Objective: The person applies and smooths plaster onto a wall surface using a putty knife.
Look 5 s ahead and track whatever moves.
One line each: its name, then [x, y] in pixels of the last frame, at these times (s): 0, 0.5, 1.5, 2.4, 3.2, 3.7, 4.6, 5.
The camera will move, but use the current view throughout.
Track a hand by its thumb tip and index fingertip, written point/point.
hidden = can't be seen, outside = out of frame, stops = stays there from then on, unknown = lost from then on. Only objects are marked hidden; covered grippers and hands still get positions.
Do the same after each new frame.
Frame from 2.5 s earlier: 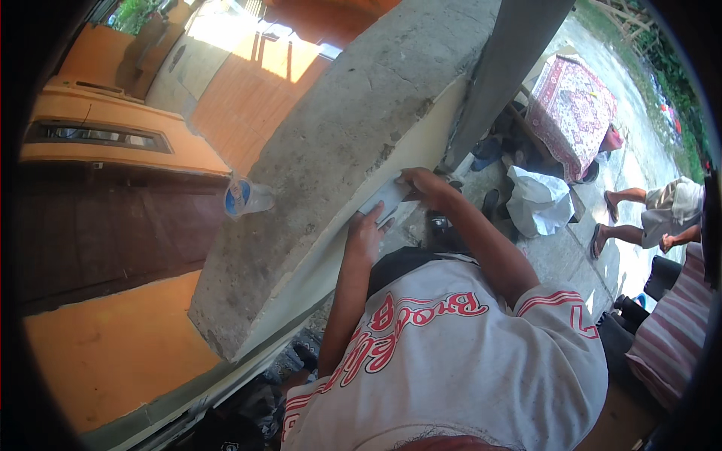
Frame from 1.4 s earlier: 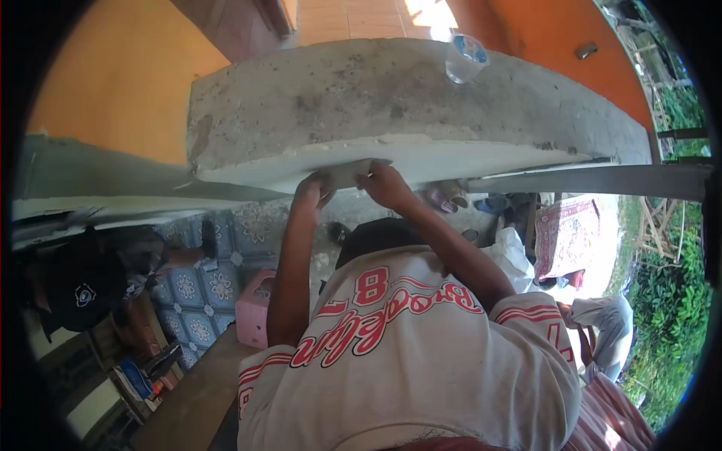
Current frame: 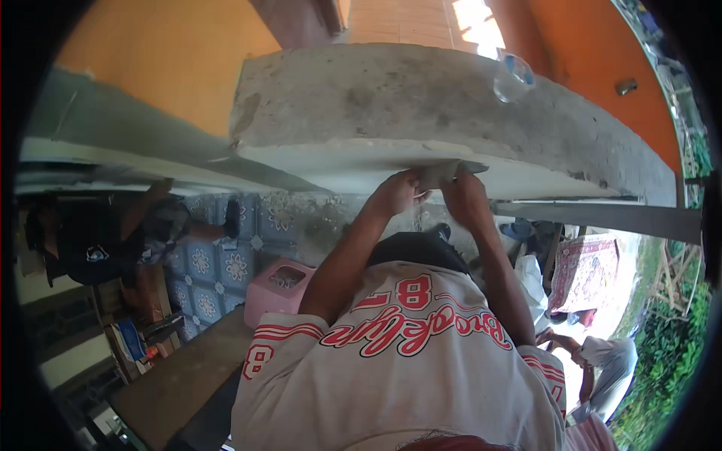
flat metal putty scraper blade: [440, 174] [292, 167] [493, 185] [296, 178] [465, 180] [392, 167] [369, 164] [487, 181]
left hand: [423, 169]/[430, 168] [273, 157]/[277, 159] [473, 181]/[474, 180] [284, 176]/[285, 173] [440, 175]/[441, 179] [361, 165]/[369, 161] [339, 156]/[343, 163] [458, 175]/[462, 176]
right hand: [444, 177]/[452, 177] [314, 169]/[305, 168] [506, 181]/[500, 182] [302, 178]/[297, 177] [492, 182]/[483, 174] [420, 163]/[411, 164] [391, 163]/[380, 164] [507, 178]/[499, 186]

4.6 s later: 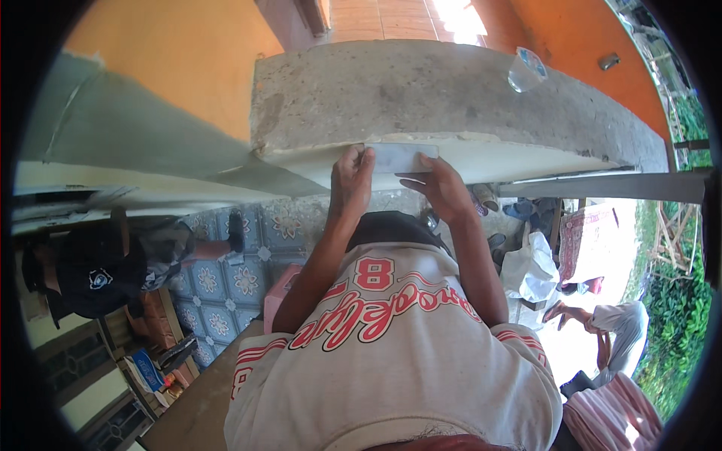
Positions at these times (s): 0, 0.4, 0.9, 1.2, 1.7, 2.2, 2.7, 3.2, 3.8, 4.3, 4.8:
flat metal putty scraper blade: [400, 158] [508, 165] [461, 152] [370, 151] [321, 157] [497, 156] [512, 159] [340, 170] [470, 160] [577, 165] [526, 152]
left hand: [372, 152]/[373, 159] [483, 161]/[485, 162] [433, 157]/[444, 152] [337, 166]/[351, 157] [289, 150]/[298, 150] [483, 154]/[475, 156] [483, 161]/[485, 160] [314, 169]/[318, 163] [463, 155]/[454, 155] [556, 157]/[557, 160] [500, 163]/[502, 160]
right hand: [423, 155]/[409, 157] [526, 160]/[517, 168] [462, 138]/[475, 145] [351, 151]/[371, 147] [340, 158]/[333, 165] [519, 154]/[506, 151] [526, 147]/[522, 154] [351, 173]/[343, 176] [493, 157]/[478, 153] [591, 158]/[584, 162] [540, 144]/[535, 136]

